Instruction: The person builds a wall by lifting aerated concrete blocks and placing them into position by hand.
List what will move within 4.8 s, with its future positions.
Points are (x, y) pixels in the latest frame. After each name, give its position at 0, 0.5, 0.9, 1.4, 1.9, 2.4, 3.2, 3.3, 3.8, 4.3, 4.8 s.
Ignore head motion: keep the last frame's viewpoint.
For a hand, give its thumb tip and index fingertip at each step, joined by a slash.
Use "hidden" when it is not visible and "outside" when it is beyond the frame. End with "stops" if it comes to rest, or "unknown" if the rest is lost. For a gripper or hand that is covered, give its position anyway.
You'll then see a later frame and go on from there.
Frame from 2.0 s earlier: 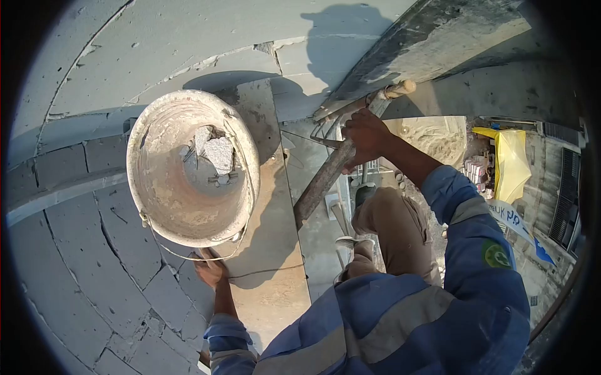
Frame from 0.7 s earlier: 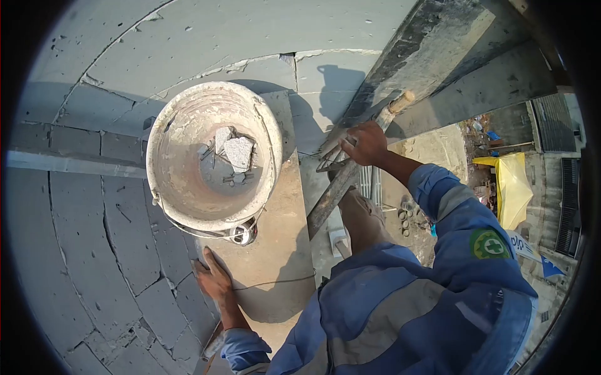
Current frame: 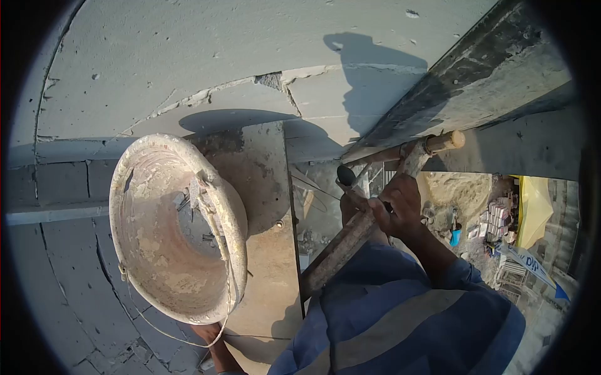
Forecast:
long cement-stained wooden board: hidden (297, 164) (297, 164) (300, 188) (297, 277) outside outside outside outside outside outside
left hand: (194, 311)/(198, 303) (188, 327)/(173, 319) (225, 336)/(211, 336) (200, 329)/(188, 325) (191, 302)/(193, 305) outside outside outside outside outside outside
right hand: (371, 201)/(384, 199) (289, 189)/(292, 188) (274, 173)/(268, 161) (296, 204)/(297, 204) (337, 256)/(333, 252) (313, 348)/(299, 350) (301, 306)/(293, 299) (302, 303)/(293, 296) (331, 239)/(317, 230) (356, 240)/(336, 214) (356, 244)/(333, 221)

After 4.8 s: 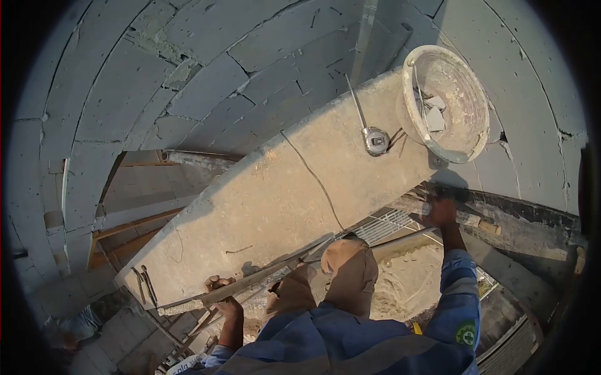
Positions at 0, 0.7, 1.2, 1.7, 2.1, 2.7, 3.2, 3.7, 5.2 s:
long cement-stained wooden board: (239, 284) (250, 267) (248, 269) (263, 268) (276, 259) (434, 288) hidden hidden hidden
left hand: (218, 281)/(216, 277) (188, 281)/(209, 267) (202, 273)/(198, 277) (217, 250)/(210, 249) (255, 241)/(249, 232) (390, 306)/(374, 268) unknown
right hand: (421, 217)/(429, 194) (421, 218)/(427, 202) (424, 216)/(425, 210) (422, 217)/(423, 211) (425, 219)/(426, 209) (403, 341)/(400, 312) unknown

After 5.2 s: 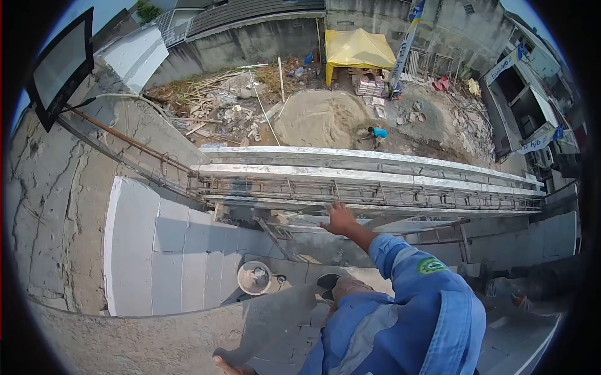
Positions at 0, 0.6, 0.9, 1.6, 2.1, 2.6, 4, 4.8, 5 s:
long cement-stained wooden board: (188, 342) (200, 342) (226, 341) (224, 330) (235, 353) outside outside (233, 353) (217, 365)
left hand: (226, 336)/(207, 335) (271, 337)/(261, 334) (283, 334)/(274, 333) (276, 341)/(273, 339) (278, 352)/(275, 352) (288, 362)/(282, 361) (281, 358)/(277, 357) (279, 362)/(275, 362) (277, 374)/(272, 374)
right hand: (318, 226)/(328, 207) (283, 324)/(271, 294) (276, 328)/(269, 304) (270, 325)/(264, 300) (274, 338)/(263, 316) (289, 350)/(280, 337) (286, 343)/(278, 331) (279, 343)/(268, 338) (269, 361)/(258, 356)

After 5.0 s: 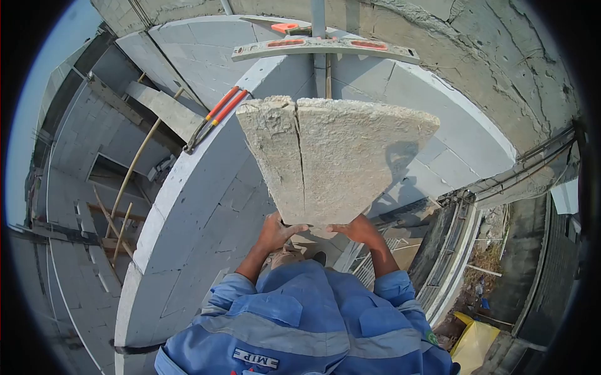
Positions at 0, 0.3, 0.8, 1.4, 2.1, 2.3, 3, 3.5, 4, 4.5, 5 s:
long cement-stained wooden board: (333, 164) (247, 193) (187, 234) (190, 233) (189, 247) (196, 239) (191, 235) (195, 259) (194, 264) (191, 153) (133, 165)
hand saw with orange handle: (279, 27) (279, 27) (279, 27) (279, 27) (279, 27) (279, 27) (270, 13) outside outside (307, 61) (351, 149)
left hand: (305, 228)/(298, 216) (274, 247)/(266, 236) (229, 259)/(226, 254) (227, 259)/(223, 253) (224, 269)/(219, 264) (224, 267)/(221, 266) (230, 266)/(219, 267) (231, 270)/(228, 270) (231, 271)/(227, 269) (216, 233)/(212, 230) (83, 157)/(97, 141)
right hand: (328, 231)/(329, 215) (288, 234)/(297, 217) (218, 173)/(229, 160) (244, 206)/(254, 202) (250, 84)/(249, 73) (274, 33)/(275, 22) (288, 14)/(294, 9) (265, 4)/outside (279, 4)/outside (298, 140)/(305, 129) (329, 216)/(343, 211)

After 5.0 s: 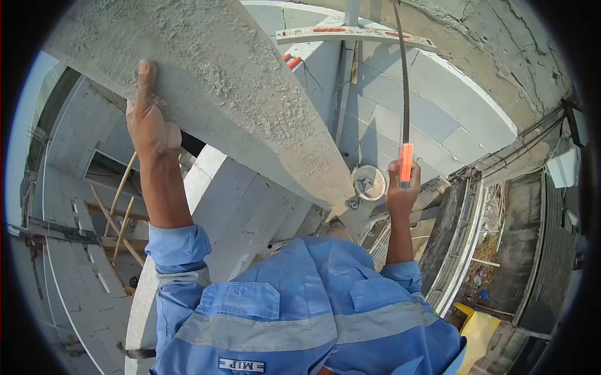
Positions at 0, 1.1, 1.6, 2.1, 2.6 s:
long cement-stained wooden board: (202, 94) (217, 169) (189, 183) (143, 195) (135, 196)
hand saw with orange handle: (406, 108) (407, 122) (278, 93) (246, 85) (247, 85)
left hand: (146, 65)/(153, 67) (98, 199)/(107, 187) (107, 217)/(116, 204) (104, 215)/(114, 200) (106, 220)/(117, 201)
right hand: (391, 165)/(401, 161) (380, 168)/(391, 165) (295, 156)/(303, 139) (283, 155)/(288, 140) (291, 137)/(300, 119)

